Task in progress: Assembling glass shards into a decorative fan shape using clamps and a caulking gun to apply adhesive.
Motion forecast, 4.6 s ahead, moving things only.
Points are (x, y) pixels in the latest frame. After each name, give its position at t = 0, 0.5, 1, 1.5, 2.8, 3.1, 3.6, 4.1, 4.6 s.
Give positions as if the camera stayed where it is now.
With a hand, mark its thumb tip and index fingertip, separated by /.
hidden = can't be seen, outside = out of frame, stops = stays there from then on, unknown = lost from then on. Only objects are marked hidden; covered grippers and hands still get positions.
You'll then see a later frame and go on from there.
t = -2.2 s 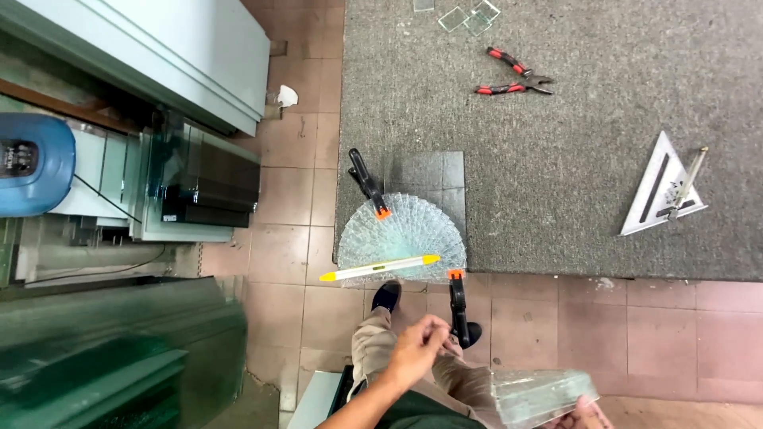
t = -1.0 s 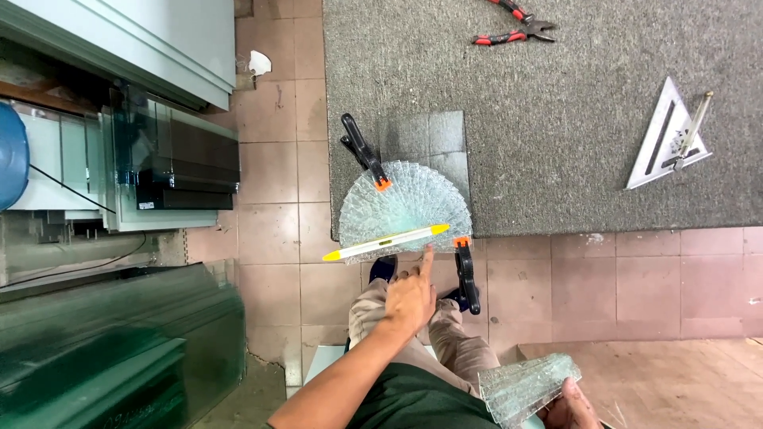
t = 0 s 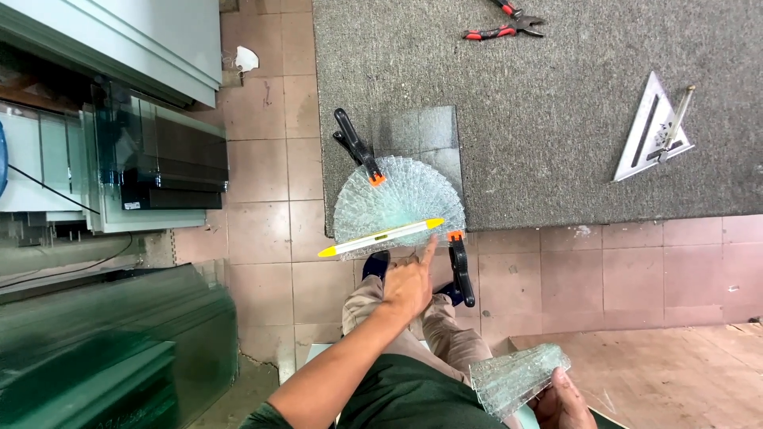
clear cracked glass shard: (517, 379) (516, 376) (515, 376) (513, 375) (498, 372) (467, 333) (384, 282) (382, 268) (379, 269)
left hand: (420, 275)/(430, 233) (417, 285)/(419, 240) (416, 280)/(420, 234) (413, 285)/(412, 241) (398, 283)/(406, 243) (409, 291)/(418, 298) (356, 278)/(362, 276) (360, 277)/(362, 275) (359, 276)/(362, 268)
right hand: (558, 368)/(536, 354) (559, 364)/(536, 360) (557, 363)/(530, 354) (553, 364)/(530, 356) (539, 359)/(511, 347) (504, 326)/(493, 336) (410, 279)/(402, 279) (409, 272)/(403, 265) (408, 275)/(401, 265)

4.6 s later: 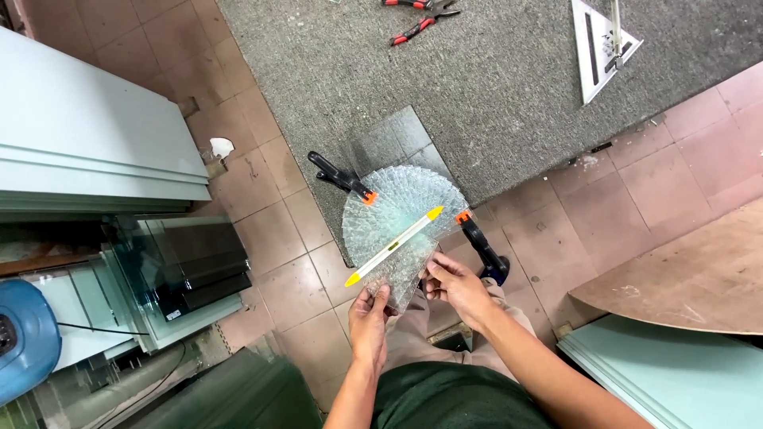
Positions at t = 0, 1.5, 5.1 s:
clear cracked glass shard: (401, 273) (395, 274) outside
left hand: (386, 287)/(385, 279) (377, 289)/(376, 297) outside
right hand: (427, 267)/(418, 261) (423, 272)/(424, 258) outside

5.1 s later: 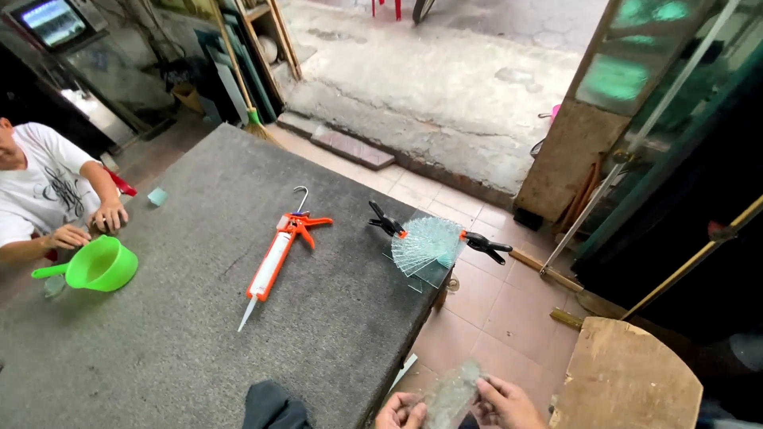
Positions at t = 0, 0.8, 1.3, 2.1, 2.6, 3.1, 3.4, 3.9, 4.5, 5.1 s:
clear cracked glass shard: (449, 398) (431, 264) (433, 254) (434, 259) (433, 259) (433, 258) (433, 258) (431, 262) (429, 258) (435, 257)
left hand: (422, 393)/(418, 391) (412, 275)/(407, 274) (413, 261)/(407, 263) stops
right hand: (478, 379)/(470, 385) (450, 251)/(448, 259) (450, 244)/(449, 251) (446, 260)/(440, 267) (446, 251)/(449, 257) (446, 249)/(450, 255) (445, 250)/(446, 256) (440, 263)/(441, 267) (437, 256)/(440, 264) (444, 252)/(447, 259)

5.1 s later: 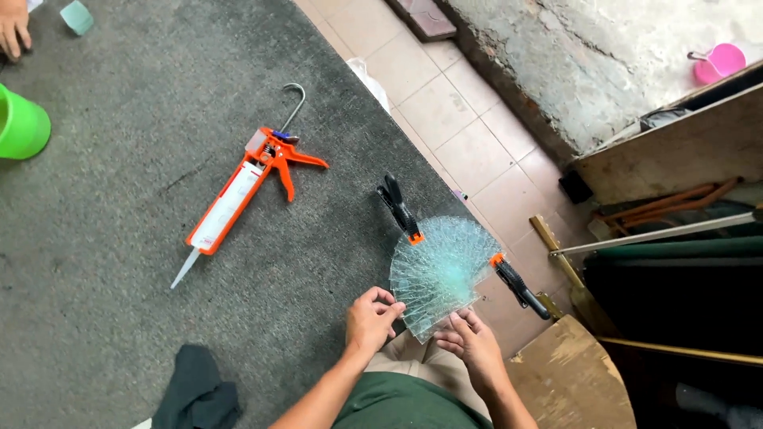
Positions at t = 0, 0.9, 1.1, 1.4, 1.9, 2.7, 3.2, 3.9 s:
clear cracked glass shard: (436, 311) (448, 303) stops
right hand: (451, 313)/(450, 316) (473, 315)/(468, 316) (485, 306)/(476, 304) (497, 302)/(481, 296) (490, 299)/(485, 298) (476, 290)/(478, 296) stops

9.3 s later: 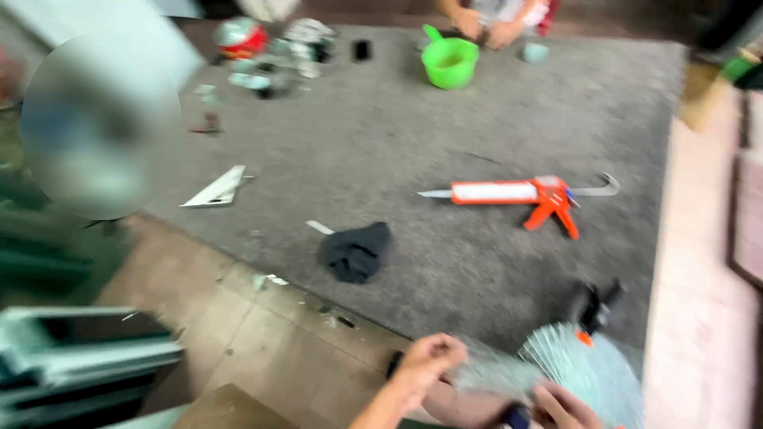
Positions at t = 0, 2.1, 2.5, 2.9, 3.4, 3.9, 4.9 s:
clear cracked glass shard: (496, 372) hidden (363, 352) (379, 376) (387, 386) stops
orange caulking gun: (513, 192) (452, 157) outside outside outside outside outside

